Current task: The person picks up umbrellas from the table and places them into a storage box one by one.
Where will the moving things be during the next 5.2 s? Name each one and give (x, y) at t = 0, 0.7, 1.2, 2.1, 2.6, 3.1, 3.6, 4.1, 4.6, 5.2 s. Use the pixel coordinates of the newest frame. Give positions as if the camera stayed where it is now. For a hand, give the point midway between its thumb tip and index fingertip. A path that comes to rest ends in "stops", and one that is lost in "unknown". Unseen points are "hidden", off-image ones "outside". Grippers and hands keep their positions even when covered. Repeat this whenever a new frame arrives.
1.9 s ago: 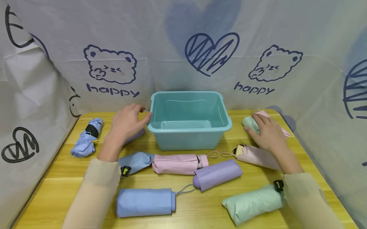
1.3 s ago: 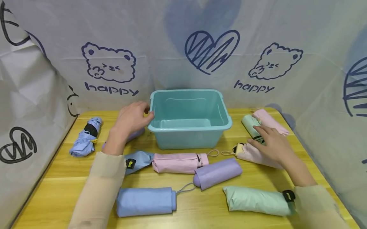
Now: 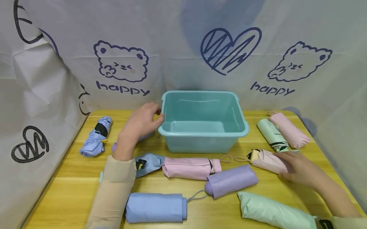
pale pink umbrella with yellow handle: (273, 162) (273, 162) (274, 159) (278, 149) (279, 139) (273, 128) (260, 117) (244, 106) (226, 106) (218, 105)
right hand: (270, 162) (271, 161) (271, 159) (276, 151) (276, 142) (269, 130) (259, 121) (244, 110) (227, 108) (220, 107)

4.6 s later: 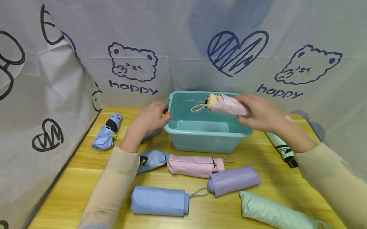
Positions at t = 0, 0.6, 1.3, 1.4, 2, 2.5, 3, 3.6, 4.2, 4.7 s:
pale pink umbrella with yellow handle: (231, 106) (223, 106) (207, 105) (205, 105) (199, 105) (198, 113) (194, 120) (196, 123) (195, 124) (199, 123)
right hand: (232, 109) (225, 107) (209, 105) (207, 105) (201, 106) (198, 111) (197, 118) (197, 122) (196, 123) (197, 117)

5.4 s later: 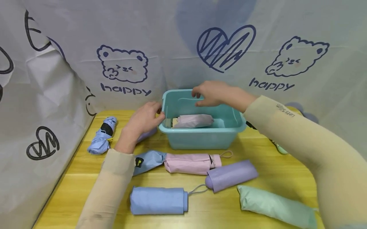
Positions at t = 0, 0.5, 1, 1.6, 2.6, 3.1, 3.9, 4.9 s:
mint green umbrella with black lining: (277, 144) (277, 144) (277, 144) (277, 144) (277, 144) (277, 144) (274, 134) (274, 133)
right hand: (193, 103) (205, 99) (217, 96) (230, 98) (250, 108) (260, 116) (263, 125) (265, 124)

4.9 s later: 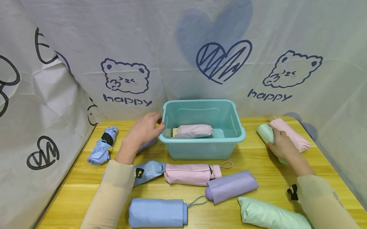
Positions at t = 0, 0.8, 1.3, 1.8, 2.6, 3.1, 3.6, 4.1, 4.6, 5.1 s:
mint green umbrella with black lining: (272, 142) (273, 132) (270, 123) (262, 117) (242, 116) (234, 114) (222, 113) (210, 113) (204, 118) (196, 123)
right hand: (265, 133) (267, 125) (264, 118) (256, 114) (236, 114) (227, 114) (216, 113) (204, 114) (199, 118) (191, 121)

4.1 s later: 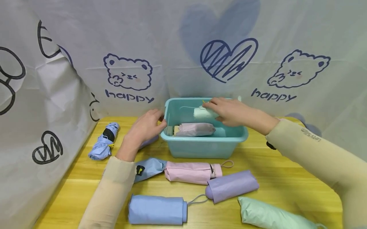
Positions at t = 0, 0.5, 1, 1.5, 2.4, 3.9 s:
mint green umbrella with black lining: (213, 112) (207, 117) (198, 122) (191, 128) (190, 134) (192, 134)
right hand: (207, 113) (202, 117) (193, 120) (186, 124) (184, 134) (183, 131)

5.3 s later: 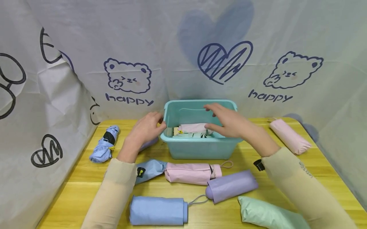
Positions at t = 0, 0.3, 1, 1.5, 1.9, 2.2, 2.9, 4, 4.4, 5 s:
pink umbrella in a sleeve: (290, 136) (290, 136) (290, 136) (290, 136) (290, 135) (289, 135) (288, 136) (282, 129) (276, 126) (267, 121)
right hand: (202, 116) (215, 116) (253, 114) (273, 118) (281, 126) (281, 132) (280, 133) (276, 127) (270, 125) (262, 120)

